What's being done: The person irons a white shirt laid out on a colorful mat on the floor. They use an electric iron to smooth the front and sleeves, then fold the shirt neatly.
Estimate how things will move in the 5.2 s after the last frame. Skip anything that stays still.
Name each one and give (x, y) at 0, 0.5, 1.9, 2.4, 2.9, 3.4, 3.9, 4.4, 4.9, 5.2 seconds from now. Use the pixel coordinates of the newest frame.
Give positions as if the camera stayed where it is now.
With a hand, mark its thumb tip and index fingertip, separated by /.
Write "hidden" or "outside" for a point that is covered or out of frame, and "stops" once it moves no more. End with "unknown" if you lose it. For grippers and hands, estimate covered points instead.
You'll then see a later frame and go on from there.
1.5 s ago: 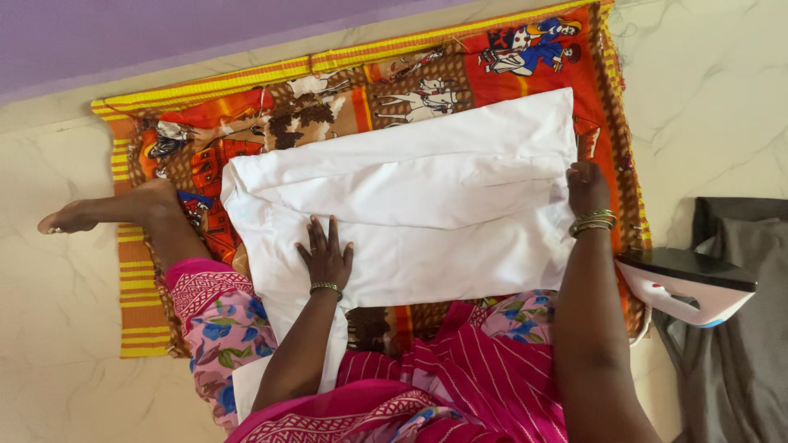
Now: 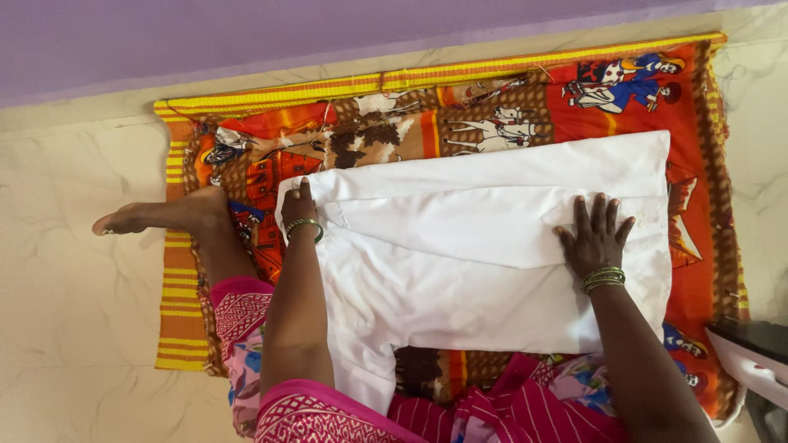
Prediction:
white shirt: (478, 249) (470, 248) (465, 239) (463, 240) stops
white and blue electric iron: (756, 359) (756, 359) (756, 359) (756, 359) (756, 359) outside (642, 275) (384, 205) (385, 202) (418, 198)
left hand: (303, 181)/(304, 198) (286, 163)/(283, 161) (293, 167)/(292, 163) (301, 182)/(286, 169) (388, 231)/(376, 201) (380, 254)/(362, 227) (375, 245)/(355, 218) (364, 227)/(350, 201) stops
right hand: (558, 228)/(582, 195) (590, 168)/(618, 148) (672, 128)/(696, 125) (615, 150)/(646, 126) (610, 383)/(608, 361) (758, 379)/outside (653, 301)/(687, 296) (383, 213)/(403, 193) (381, 221)/(374, 179) (417, 212)/(420, 169)

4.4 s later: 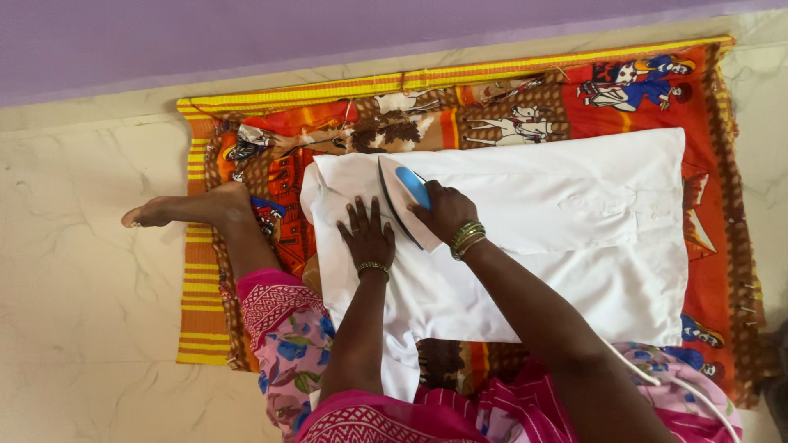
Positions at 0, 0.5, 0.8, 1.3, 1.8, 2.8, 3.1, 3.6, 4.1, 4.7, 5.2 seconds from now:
white and blue electric iron: (409, 201) (408, 198) (442, 194) (554, 184) (588, 193) (545, 196) (620, 179) (657, 178) (698, 194) (493, 219) (556, 189)
left hand: (388, 224)/(373, 197) (394, 224)/(375, 199) (394, 224)/(373, 198) (393, 223)/(372, 197) (401, 220)/(383, 193) (472, 235)/(466, 203) (472, 235)/(466, 203) (472, 236)/(466, 204) (471, 237)/(465, 205) (463, 241)/(450, 203) (465, 238)/(454, 204)
right hand: (411, 209)/(429, 188) (407, 217)/(402, 174) (443, 208)/(447, 165) (558, 197)/(581, 155) (582, 239)/(628, 196) (537, 235)/(551, 194) (604, 214)/(637, 173) (639, 206)/(683, 168) (671, 214)/(727, 180) (493, 261)/(495, 216) (546, 228)/(565, 184)

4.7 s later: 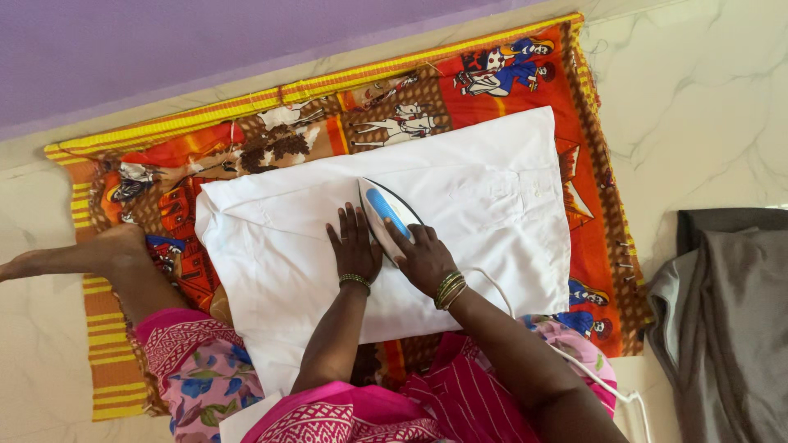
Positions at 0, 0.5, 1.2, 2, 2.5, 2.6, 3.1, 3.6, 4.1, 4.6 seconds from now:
white and blue electric iron: (389, 219) (446, 181) (551, 167) (711, 295) (689, 333) (685, 334) (714, 350) outside (681, 361) (674, 326)
left hand: (376, 243)/(356, 209) (377, 240)/(360, 209) (376, 237)/(359, 206) (278, 350)/(279, 324) (258, 385)/(261, 361) (241, 400)/(243, 375) (254, 421)/(254, 398) (257, 420)/(258, 399) (257, 417)/(253, 396) (264, 422)/(254, 399)
right hand: (397, 259)/(389, 216) (445, 219)/(452, 175) (553, 191)/(585, 186) (674, 324)/(708, 312) (653, 332)/(676, 316) (659, 334)/(683, 317) (682, 356)/(708, 339) outside (671, 373)/(686, 354) (665, 335)/(688, 320)

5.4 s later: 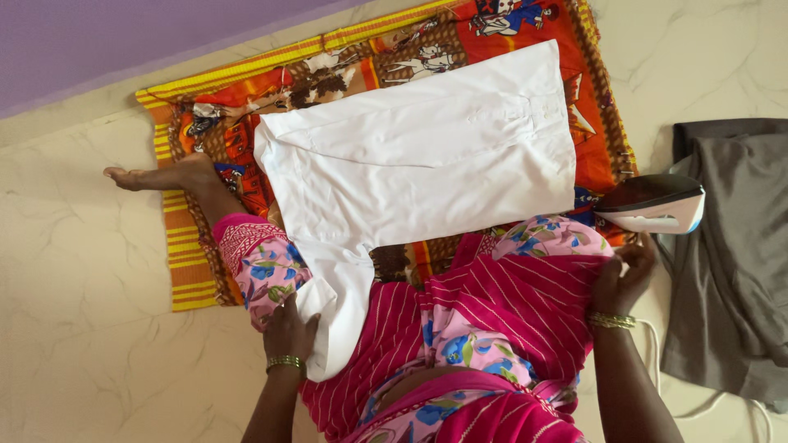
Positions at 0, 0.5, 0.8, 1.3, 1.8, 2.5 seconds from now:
left hand: (318, 317)/(298, 299) (295, 296)/(275, 278) (316, 296)/(298, 276) (261, 236)/(241, 231) (511, 189)/(509, 143) (418, 254)/(412, 233)
right hand: (616, 259)/(637, 235) (456, 203)/(451, 182) (456, 186)/(452, 174) (453, 150)/(448, 140) (499, 118)/(479, 112) (537, 120)/(533, 115)

